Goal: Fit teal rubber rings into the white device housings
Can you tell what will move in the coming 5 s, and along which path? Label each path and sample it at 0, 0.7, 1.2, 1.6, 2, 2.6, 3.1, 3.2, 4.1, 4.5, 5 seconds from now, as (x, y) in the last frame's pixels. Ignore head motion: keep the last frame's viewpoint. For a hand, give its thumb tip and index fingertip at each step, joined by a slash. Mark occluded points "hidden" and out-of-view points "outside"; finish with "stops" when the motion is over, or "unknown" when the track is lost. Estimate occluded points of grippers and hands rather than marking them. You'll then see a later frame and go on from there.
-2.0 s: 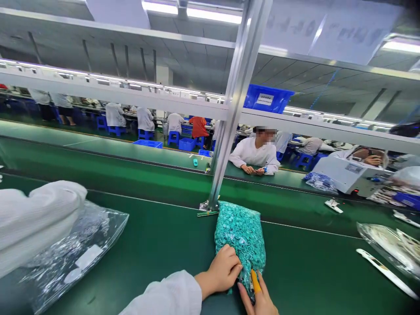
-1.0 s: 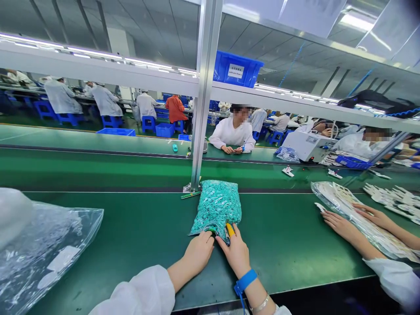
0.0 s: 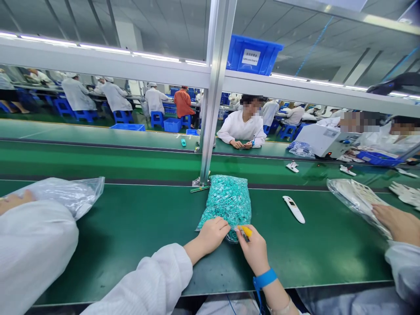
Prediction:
clear bag of teal rings: (227, 207) (233, 195) (228, 185) (228, 185) (229, 178) (232, 174) (215, 189) (213, 194) (218, 198) stops
metal tweezers: (245, 235) (256, 174) (258, 169) (257, 166) (263, 151) (271, 146) (242, 178) (232, 187) (211, 218) (208, 216) (201, 212)
yellow rubber bands: hidden (226, 217) (226, 217) (226, 217) (222, 209) (210, 194) hidden hidden hidden hidden hidden
stack of white housings: hidden hidden hidden hidden hidden hidden hidden hidden (170, 195) (165, 204) (174, 222)
left hand: (228, 229)/(229, 228) (221, 193)/(225, 190) (220, 173)/(219, 171) (216, 174)/(218, 172) (235, 231)/(237, 218) (220, 212)/(223, 204) (202, 201)/(207, 201) (187, 200)/(201, 197) (192, 208)/(191, 204) (175, 207)/(171, 196) (169, 237)/(171, 219)
right hand: (239, 229)/(238, 231) (250, 175)/(255, 181) (254, 173)/(260, 178) (251, 169)/(253, 173) (253, 152)/(252, 156) (263, 145)/(260, 152) (235, 179)/(230, 190) (223, 187)/(220, 200) (205, 216)/(205, 231) (202, 218)/(202, 216) (202, 220)/(200, 214)

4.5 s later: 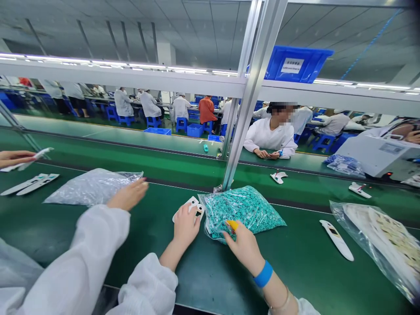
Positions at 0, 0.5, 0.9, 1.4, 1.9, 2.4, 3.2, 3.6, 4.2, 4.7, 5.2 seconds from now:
metal tweezers: (231, 229) (222, 223) (222, 223) (221, 222) (220, 222) (235, 216) (248, 271) (246, 284) (238, 269) (241, 251) (238, 249)
stack of white housings: (188, 208) (198, 229) (216, 259) (219, 266) (193, 258) stops
white device housing: hidden hidden (163, 215) (163, 215) (163, 215) (181, 222) (215, 287) (217, 298) (215, 298) (221, 280) (216, 285)
teal rubber ring: hidden hidden hidden hidden hidden hidden (226, 249) (228, 260) (220, 262) (220, 259) (221, 257)
left hand: (197, 213)/(194, 201) (190, 243)/(192, 225) (206, 275)/(211, 247) (207, 276)/(208, 250) (181, 222)/(178, 213) (190, 213)/(183, 200) (237, 275)/(231, 255) (243, 265)/(237, 264) (234, 266)/(234, 264) (230, 263)/(240, 252) (228, 262)/(237, 251)
right hand: (224, 231)/(224, 227) (224, 232)/(222, 225) (232, 230)/(226, 227) (226, 232)/(228, 228) (222, 223)/(223, 225) (226, 216)/(226, 219) (242, 259)/(237, 255) (246, 269)/(241, 271) (241, 264)/(231, 262) (227, 256)/(223, 243) (226, 257)/(223, 239)

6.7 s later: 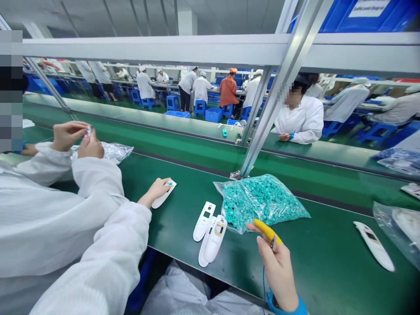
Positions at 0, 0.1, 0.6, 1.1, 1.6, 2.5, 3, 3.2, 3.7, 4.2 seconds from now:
metal tweezers: (273, 242) (264, 235) (224, 205) (243, 208) (252, 219) (248, 225) (247, 225) (246, 225) (251, 225) (246, 226)
white device housing: (163, 193) (161, 191) (147, 177) stops
white device housing: (204, 220) (204, 220) (204, 220) (209, 225) (219, 239) (223, 247) (223, 248) (222, 247) (225, 250) (223, 252)
left hand: (173, 184)/(171, 181) (171, 184)/(168, 181) (210, 212)/(207, 197) (217, 211)/(220, 207) (230, 220)/(232, 213) (236, 227)/(238, 219) (236, 230)/(238, 219) (236, 228)/(238, 219) (237, 227)/(240, 224) (237, 227)/(240, 227)
right hand: (258, 235)/(250, 223) (249, 227)/(242, 219) (227, 210)/(228, 209) (231, 208)/(229, 211) (235, 219)/(233, 219) (237, 223)/(243, 227) (236, 223)/(240, 227) (237, 224)/(240, 230) (237, 224)/(235, 215) (236, 224)/(231, 220)

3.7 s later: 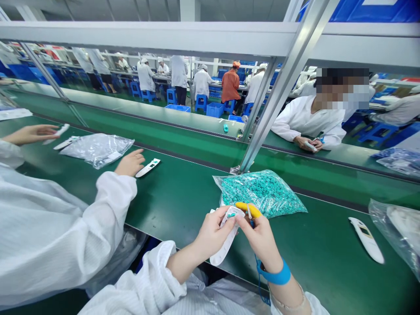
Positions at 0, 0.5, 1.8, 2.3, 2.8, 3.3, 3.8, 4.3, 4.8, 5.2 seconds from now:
metal tweezers: (250, 216) (245, 217) (257, 244) (277, 309) (259, 312) (269, 294) (277, 279) (285, 265) (283, 253) (230, 207)
white device housing: (225, 236) (224, 238) (225, 227) (225, 248) (221, 243) (215, 241) (219, 238) (175, 180) (165, 172) (161, 175)
teal rubber ring: (232, 215) (230, 216) (232, 223) (240, 261) (244, 263) (235, 257) (238, 254) (191, 196) (175, 177) (168, 169)
left hand: (237, 218)/(240, 215) (237, 218)/(239, 218) (230, 228)/(224, 225) (223, 249)/(217, 256) (230, 266)/(215, 268) (219, 265)/(202, 262) (222, 260)/(210, 262) (183, 175)/(177, 178) (171, 166)/(167, 161) (186, 187)/(184, 184)
right hand: (237, 214)/(235, 207) (236, 215)/(231, 211) (241, 232)/(241, 231) (251, 272)/(253, 267) (237, 279)/(240, 259) (265, 280)/(269, 276) (246, 273)/(250, 244) (268, 249)/(269, 231) (264, 236)/(266, 223) (231, 205)/(232, 207)

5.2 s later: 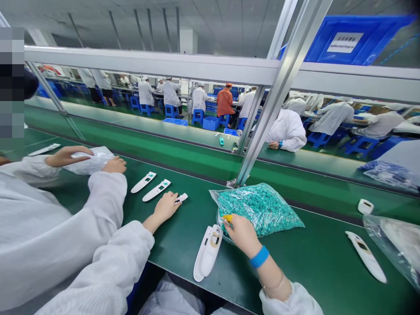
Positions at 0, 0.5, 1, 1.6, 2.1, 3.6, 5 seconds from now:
metal tweezers: (226, 223) (224, 217) (224, 217) (228, 215) (225, 217) (251, 230) (240, 281)
white device housing: (176, 201) (191, 211) (195, 239) (199, 245) (194, 243) (222, 253) outside
left hand: (181, 203)/(179, 199) (199, 206)/(200, 213) (207, 220)/(205, 219) (210, 227)/(208, 224) (205, 221)/(203, 223) (232, 231)/(231, 230) (229, 272)/(229, 274)
right hand: (228, 221)/(228, 224) (224, 219)/(227, 220) (224, 222)/(225, 220) (225, 217)/(226, 219) (223, 218)/(225, 220) (235, 228)/(236, 232) (231, 273)/(230, 270)

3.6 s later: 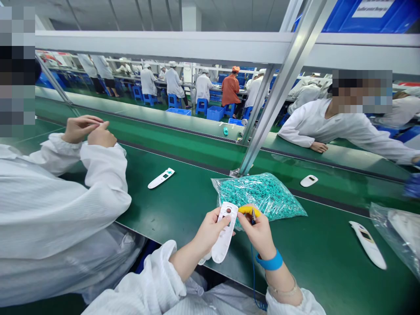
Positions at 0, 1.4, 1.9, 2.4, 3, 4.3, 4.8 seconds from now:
metal tweezers: (253, 215) (241, 260) (220, 292) (206, 313) (210, 309) (208, 294) hidden
white device housing: (224, 232) (216, 271) (181, 276) (171, 293) (155, 293) outside (129, 285)
teal rubber ring: hidden (223, 245) (187, 249) (176, 264) (161, 261) (101, 284) (136, 248)
blue plastic stool: hidden hidden hidden hidden outside outside (213, 289)
left hand: (235, 216)/(234, 215) (230, 251)/(230, 254) (188, 250)/(192, 248) (179, 264)/(184, 262) (161, 265)/(167, 262) (110, 283)/(113, 279) (142, 244)/(139, 254)
right hand: (237, 214)/(238, 217) (232, 253)/(231, 251) (204, 279)/(204, 273) (207, 313)/(211, 309) (211, 312)/(216, 310) (206, 296)/(208, 289) unknown

